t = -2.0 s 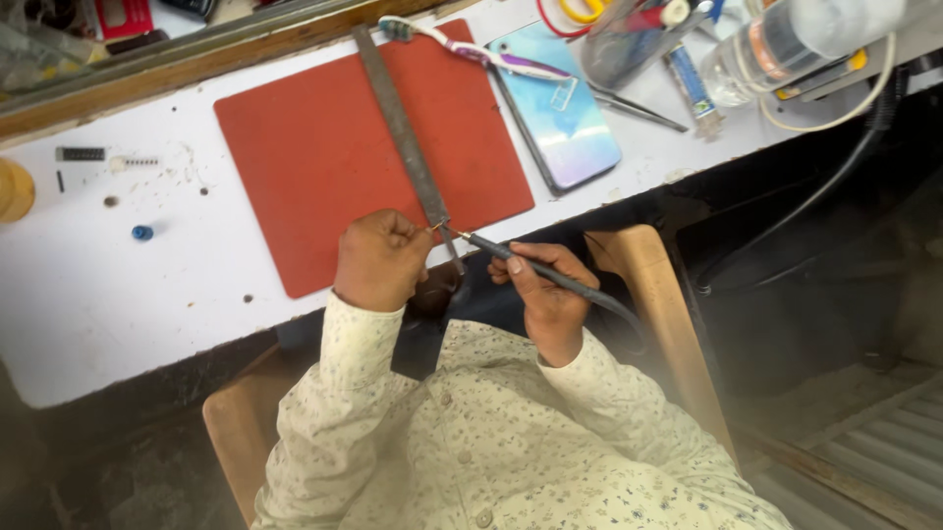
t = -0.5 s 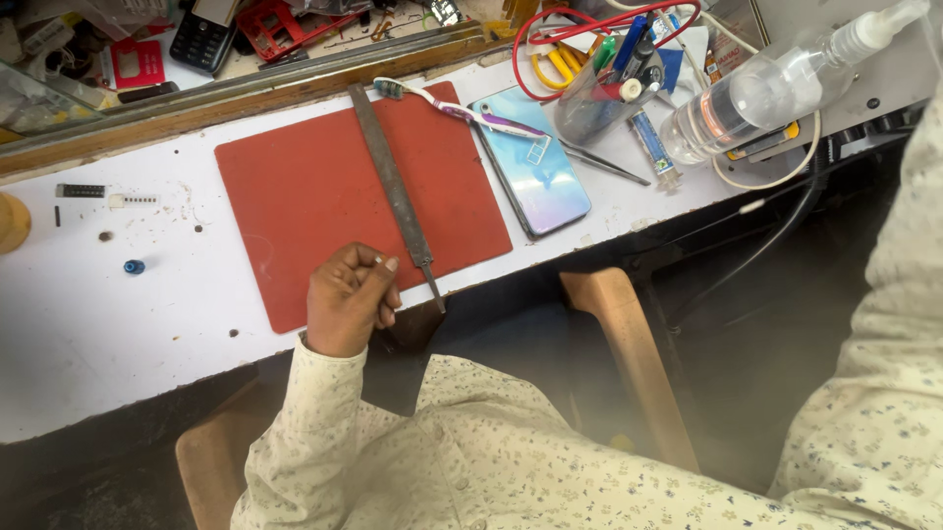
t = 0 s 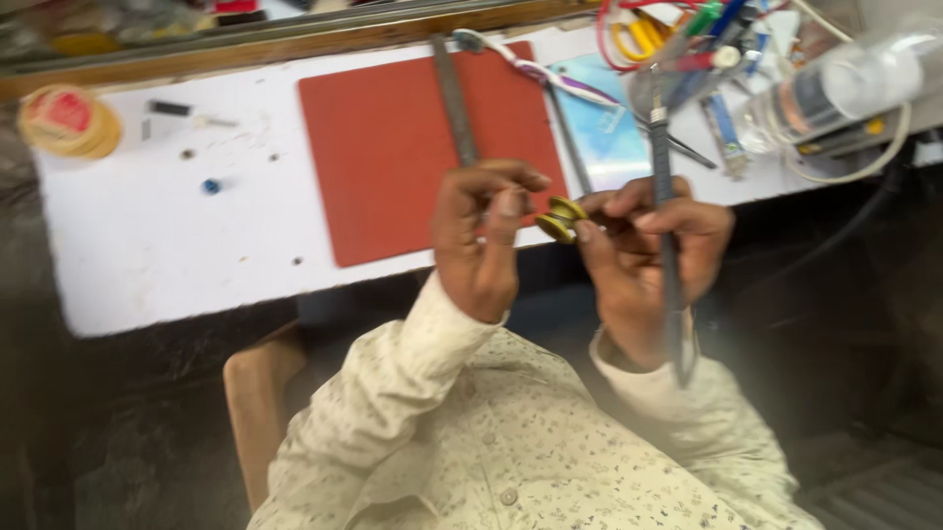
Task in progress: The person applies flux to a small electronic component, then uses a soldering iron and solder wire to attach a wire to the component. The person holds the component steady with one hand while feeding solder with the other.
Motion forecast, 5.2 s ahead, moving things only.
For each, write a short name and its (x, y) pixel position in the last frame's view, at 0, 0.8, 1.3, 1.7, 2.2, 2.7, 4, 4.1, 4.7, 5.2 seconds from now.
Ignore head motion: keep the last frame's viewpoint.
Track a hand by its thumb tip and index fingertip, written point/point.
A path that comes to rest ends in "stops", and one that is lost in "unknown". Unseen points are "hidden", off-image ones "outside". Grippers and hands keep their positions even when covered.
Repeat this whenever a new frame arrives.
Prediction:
black soldering iron: (666, 221) (575, 225) (575, 209) (583, 213) (568, 225) (561, 222) (565, 219) (564, 219) (558, 214) (558, 207)
yellow solder wire spool: (561, 221) (473, 207) (490, 214) (505, 197) (490, 208) (472, 211) (489, 214) (495, 215) (469, 190) (478, 185)
small component with red wire: hidden hidden (453, 169) (448, 164) (440, 158) (431, 150) (482, 179) (486, 173) (434, 133) (448, 143)
left hand: (504, 200)/(502, 198) (437, 156)/(450, 170) (464, 166)/(470, 181) (455, 165)/(457, 174) (466, 192)/(453, 186) (432, 168)/(430, 163) (468, 182)/(467, 170) (474, 182)/(473, 171) (430, 146)/(441, 150) (437, 154)/(446, 162)
right hand: (591, 226)/(659, 219) (504, 230)/(555, 218) (512, 204)/(549, 187) (512, 213)/(556, 186) (499, 222)/(540, 200) (495, 218)/(533, 201) (513, 209)/(541, 191) (520, 198)/(537, 193) (502, 205)/(535, 190) (503, 194)/(537, 182)

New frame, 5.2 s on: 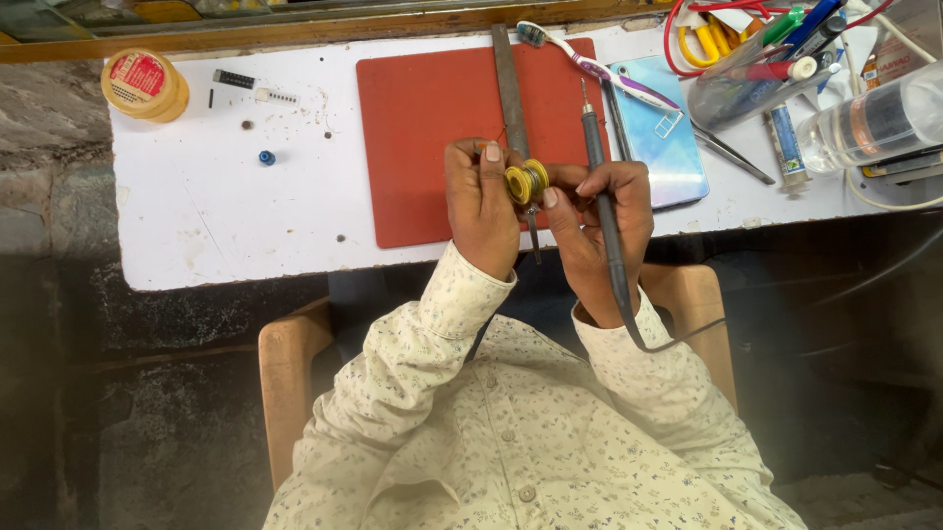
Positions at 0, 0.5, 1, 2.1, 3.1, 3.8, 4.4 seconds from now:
black soldering iron: (606, 211) (604, 212) (596, 217) (588, 212) (616, 210) (650, 210) (626, 214)
yellow solder wire spool: (526, 181) (534, 194) (527, 199) (526, 197) (540, 179) (571, 179) (547, 185)
small component with red wire: (500, 137) (529, 142) (518, 145) hidden (478, 140) (434, 143) (436, 145)
left hand: (488, 147)/(495, 156) (510, 155)/(510, 153) (506, 155)/(508, 159) (499, 155)/(493, 165) (468, 148)/(466, 163) (434, 151)/(423, 138) (529, 197)/(536, 179)
right hand: (550, 192)/(586, 183) (555, 192)/(588, 186) (551, 195)/(582, 188) (527, 206)/(571, 182) (552, 197)/(599, 179) (587, 196)/(630, 179) (538, 215)/(605, 199)

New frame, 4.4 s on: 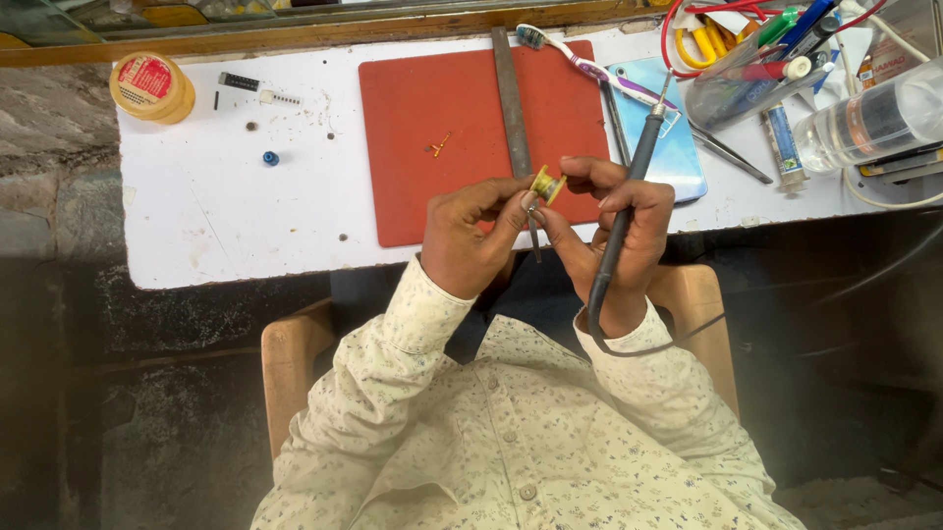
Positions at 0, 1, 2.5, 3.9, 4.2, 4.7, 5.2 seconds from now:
black soldering iron: (625, 213) (623, 230) (636, 237) (636, 237) (625, 237) (616, 244) (656, 196)
yellow solder wire spool: (547, 185) (544, 194) (563, 198) (561, 200) (557, 204) (555, 204) (576, 172)
left hand: (530, 197)/(536, 180) (532, 198)/(528, 187) (548, 213)/(548, 180) (543, 218)/(549, 182) (549, 214)/(546, 186) (542, 206)/(540, 187) (516, 244)/(513, 228)
right hand: (538, 215)/(605, 199) (546, 223)/(606, 221) (560, 221)/(624, 212) (557, 224)/(617, 223) (549, 228)/(601, 239) (547, 224)/(593, 242) (568, 196)/(635, 178)

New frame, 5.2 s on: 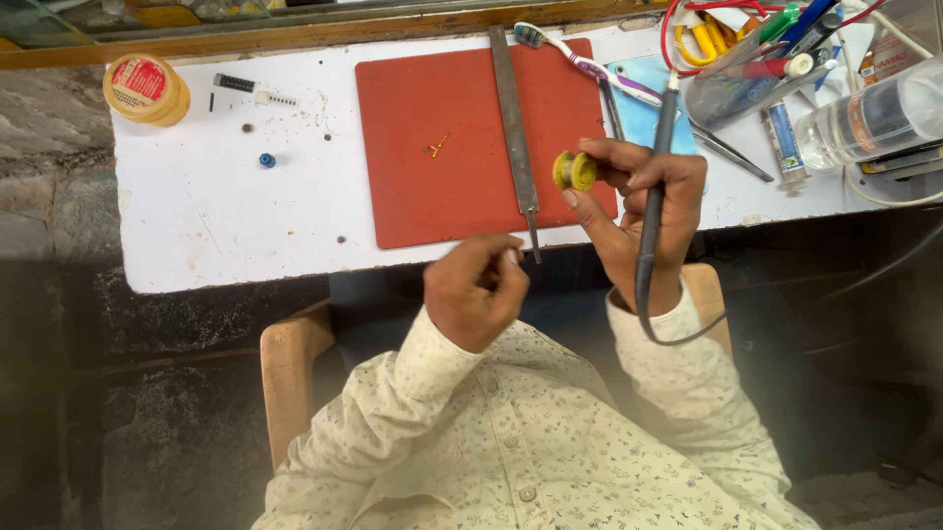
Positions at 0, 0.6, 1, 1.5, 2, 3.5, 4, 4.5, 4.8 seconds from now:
black soldering iron: (656, 194) (603, 215) (629, 200) (609, 249) (668, 282) outside (914, 232) (633, 270) (633, 266)
yellow solder wire spool: (575, 171) (494, 210) (385, 227) (381, 238) (400, 243) (452, 251) (487, 247) (471, 248) (475, 247)
left hand: (515, 244)/(512, 227) (496, 207)/(501, 183) (374, 218)/(380, 216) (367, 228)/(374, 224) (387, 238)/(418, 220) (477, 250)/(478, 240) (513, 239)/(511, 233) (510, 231)/(501, 229) (513, 228)/(504, 225)
right hand: (567, 195)/(634, 176) (536, 207)/(583, 197) (594, 183)/(579, 164) (589, 224)/(594, 198) (676, 268)/(654, 262) outside outside (644, 260)/(617, 256) (647, 256)/(617, 253)

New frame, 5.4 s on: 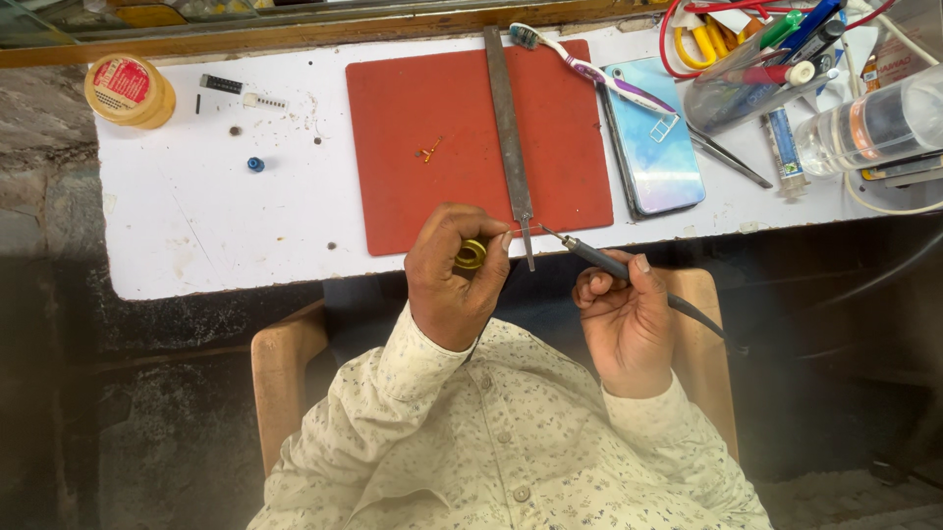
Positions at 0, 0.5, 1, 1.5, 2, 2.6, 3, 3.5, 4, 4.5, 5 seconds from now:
black soldering iron: (626, 274) (626, 274) (622, 275) (622, 295) (615, 315) (614, 316) (613, 316) (646, 275) (648, 270) (648, 269) (641, 267)
yellow solder wire spool: (469, 255) (473, 255) (471, 247) (446, 235) (464, 246) (467, 247) (468, 247) (283, 143) (291, 139) stops
left hand: (506, 235)/(497, 232) (509, 236)/(500, 234) (500, 227)/(493, 224) (479, 219)/(470, 217) (502, 228)/(491, 225) (506, 230)/(495, 227) (507, 229)/(495, 223) (311, 131)/(294, 119) (332, 133)/(299, 109) (436, 152)/(418, 149) (470, 185)/(459, 186)
right hand: (644, 261)/(611, 264) (641, 260)/(611, 264) (633, 258)/(609, 262) (617, 293)/(614, 268) (590, 314)/(603, 290) (590, 312)/(605, 291) (588, 312)/(602, 289) (654, 273)/(638, 257) (657, 259)/(639, 250) (658, 255)/(638, 250) (650, 256)/(634, 247)

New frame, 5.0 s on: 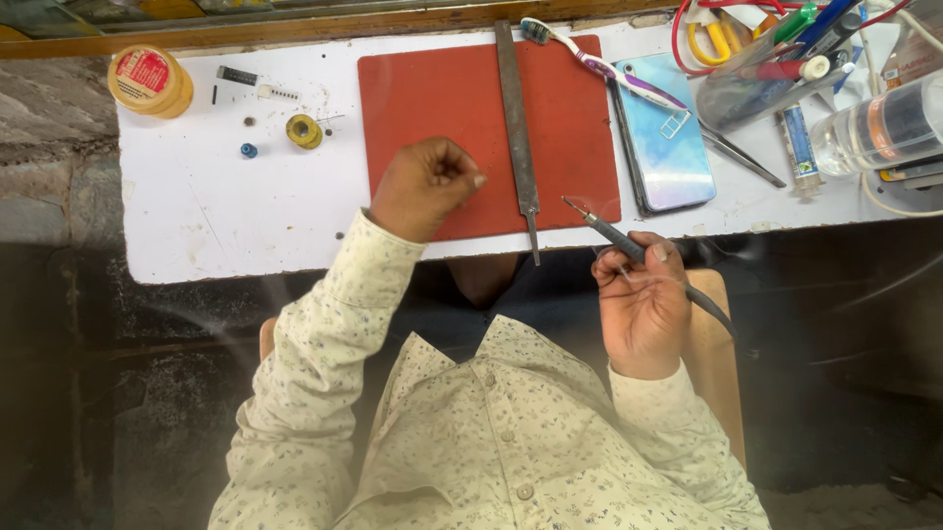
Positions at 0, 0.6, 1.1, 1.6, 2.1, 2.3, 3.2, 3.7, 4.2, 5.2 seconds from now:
black soldering iron: (648, 264) (612, 297) (606, 296) stops
left hand: (478, 179)/(468, 180) (516, 222)/(503, 180) (516, 219)/(501, 172) (521, 221)/(504, 173) stops
right hand: (658, 252)/(642, 242) (593, 279)/(598, 262) (583, 277)/(587, 263) (574, 278)/(582, 265) stops

